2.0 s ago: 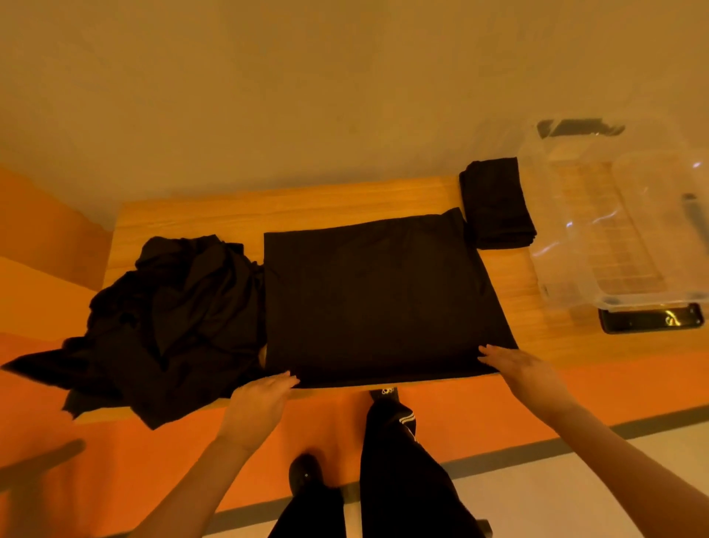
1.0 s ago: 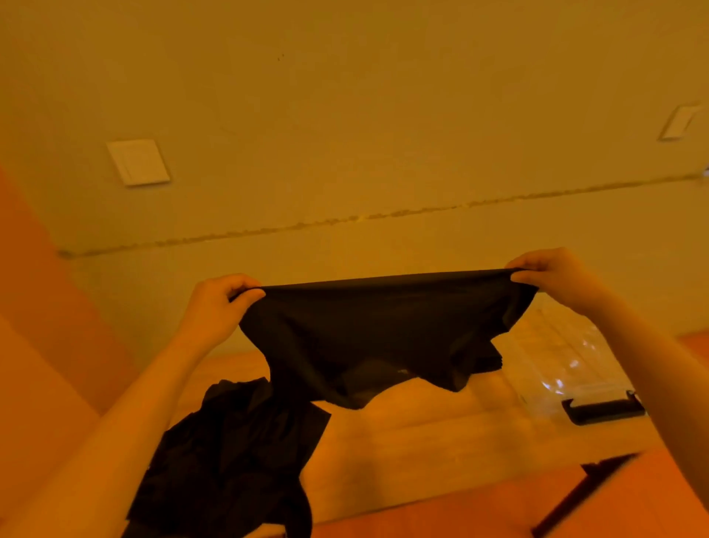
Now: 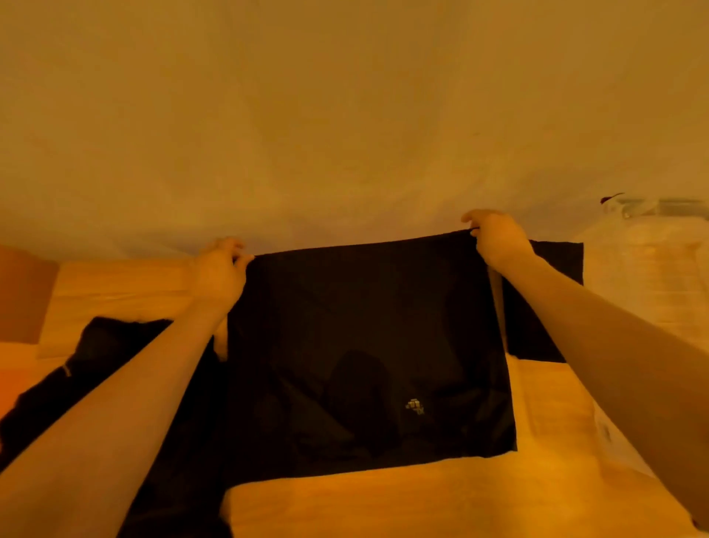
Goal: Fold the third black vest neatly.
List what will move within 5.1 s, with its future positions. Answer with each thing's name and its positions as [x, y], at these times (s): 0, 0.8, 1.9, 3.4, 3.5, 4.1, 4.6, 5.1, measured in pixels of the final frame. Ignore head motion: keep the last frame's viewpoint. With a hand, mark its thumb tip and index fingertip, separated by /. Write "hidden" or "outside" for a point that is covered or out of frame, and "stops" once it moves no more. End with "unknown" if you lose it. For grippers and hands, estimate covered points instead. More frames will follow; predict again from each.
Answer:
black vest: [371, 357] [365, 391] [377, 471] [374, 361] [370, 354] [367, 355] [369, 374] [365, 394]
left hand: [247, 252]/[240, 246] [305, 450]/[285, 402] outside/[273, 531] [316, 359]/[305, 321] [311, 343]/[303, 305] [311, 344]/[283, 306] [317, 363]/[291, 322] [323, 336]/[307, 292]
right hand: [486, 237]/[467, 220] [455, 435]/[472, 388] outside/[476, 508] [445, 341]/[458, 309] [439, 344]/[457, 306] [433, 413]/[444, 374] [446, 382]/[466, 339] [477, 387]/[474, 364]

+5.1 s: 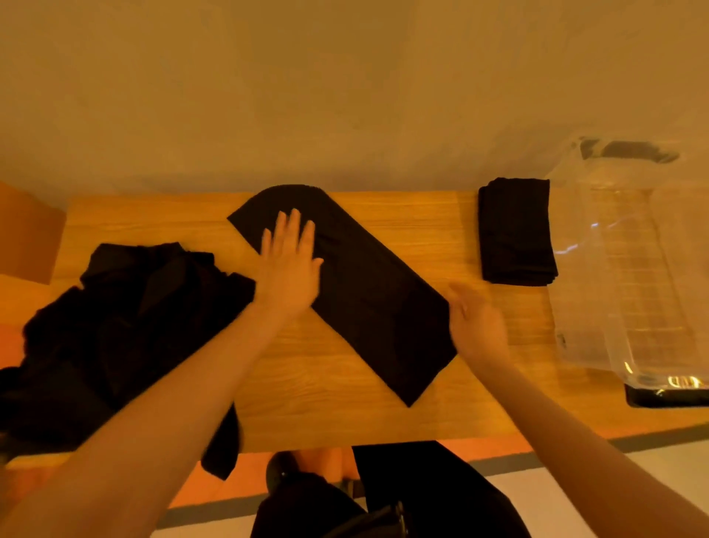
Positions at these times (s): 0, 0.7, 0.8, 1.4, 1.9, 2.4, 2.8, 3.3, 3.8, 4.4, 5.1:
black vest: [354, 286] [349, 297] [350, 297] [352, 322] [342, 354] [345, 275] [348, 253] [347, 251] [347, 251] [348, 263] [348, 242]
left hand: [318, 256]/[304, 216] [357, 403]/[361, 352] [366, 432]/[364, 379] [332, 446]/[356, 424] [336, 402]/[340, 408] [306, 219]/[311, 237] [304, 201]/[307, 213] [341, 242]/[338, 226] [345, 304]/[338, 264] [312, 308]/[314, 292] [298, 219]/[299, 230]
right hand: [452, 295]/[450, 280] [396, 385]/[390, 335] [391, 398]/[382, 351] [403, 440]/[394, 395] [403, 398]/[392, 385] [379, 218]/[373, 215] [370, 199]/[373, 201] [354, 234]/[353, 214] [365, 276]/[366, 241] [389, 293]/[379, 281] [374, 222]/[380, 206]

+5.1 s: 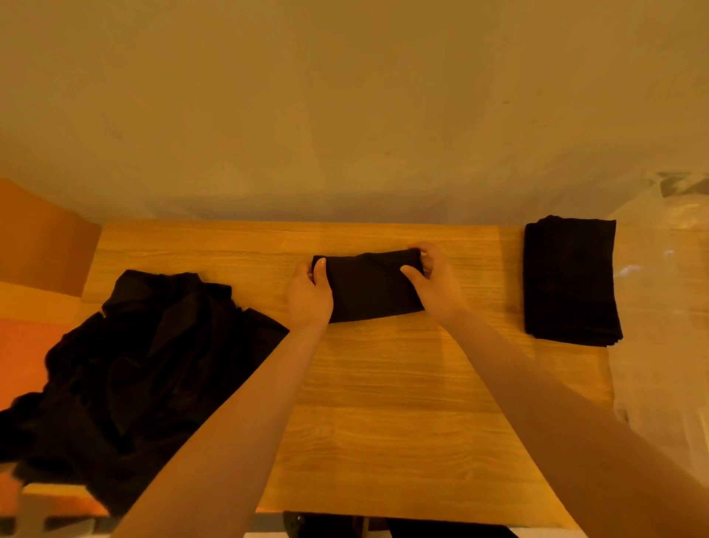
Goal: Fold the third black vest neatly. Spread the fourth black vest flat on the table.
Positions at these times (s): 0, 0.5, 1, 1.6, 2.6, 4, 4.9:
black vest: [370, 286] [376, 282] [380, 282] [393, 309] [605, 281] [636, 285] [600, 306]
left hand: [317, 257]/[319, 266] [346, 271]/[337, 256] [373, 291]/[329, 265] [368, 278]/[342, 295] [569, 231]/[552, 220] [583, 279]/[600, 235] [326, 346]/[292, 290]
right hand: [401, 262]/[408, 242] [402, 276]/[394, 250] [388, 284]/[397, 252] [395, 332]/[422, 307] [608, 326]/[590, 312] [566, 320]/[585, 300] [375, 365]/[388, 288]

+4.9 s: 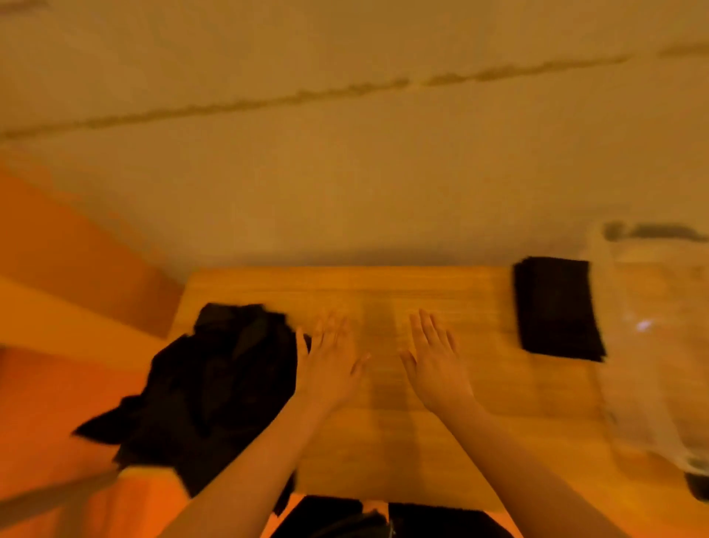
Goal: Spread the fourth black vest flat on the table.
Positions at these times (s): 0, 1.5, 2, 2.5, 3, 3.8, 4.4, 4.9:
black vest: hidden [117, 253] outside hidden hidden hidden outside outside
left hand: [371, 348]/[345, 311] [44, 120]/[37, 142] unknown
right hand: [409, 347]/[415, 309] [77, 150]/[97, 148] unknown

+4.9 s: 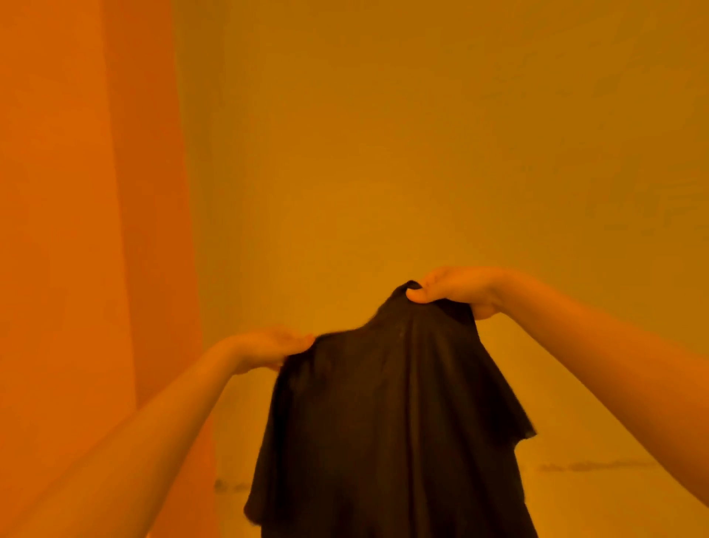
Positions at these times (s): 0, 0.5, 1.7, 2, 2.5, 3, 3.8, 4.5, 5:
black vest: [393, 427] [439, 432] [469, 472] [471, 468] [434, 441] [404, 424] [369, 454] [444, 459] [422, 455]
left hand: [325, 341]/[322, 359] [389, 330]/[385, 339] [451, 360]/[441, 359] [451, 348]/[454, 364] [402, 278]/[415, 278] [349, 261]/[358, 258] [282, 309]/[294, 310] [425, 352]/[417, 347] [427, 339]/[423, 333]
right hand: [403, 304]/[411, 320] [420, 363]/[413, 364] [404, 322]/[418, 334] [429, 325]/[442, 338] [451, 302]/[444, 324] [408, 394]/[400, 381] [454, 351]/[456, 356] [419, 332]/[421, 332] [437, 347]/[440, 356]

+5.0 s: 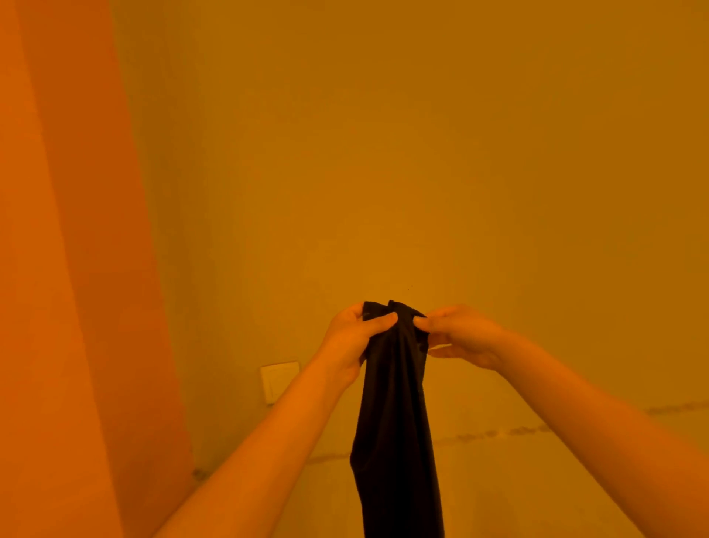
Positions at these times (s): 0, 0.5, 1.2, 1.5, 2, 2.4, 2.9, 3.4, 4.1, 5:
black vest: [395, 430] [385, 428] [407, 432] [410, 434] [418, 417] [395, 427] [418, 424] [426, 445] [435, 454] [425, 445]
left hand: [398, 315]/[395, 309] [382, 311]/[377, 307] [371, 310]/[373, 310] [304, 299]/[311, 297] [284, 279]/[286, 279] [289, 264]/[290, 270] [287, 274]/[285, 275] [298, 295]/[300, 302] [336, 333]/[343, 326] [322, 288]/[322, 293]
right hand: [410, 323]/[412, 332] [395, 342]/[398, 344] [423, 297]/[411, 299] unknown

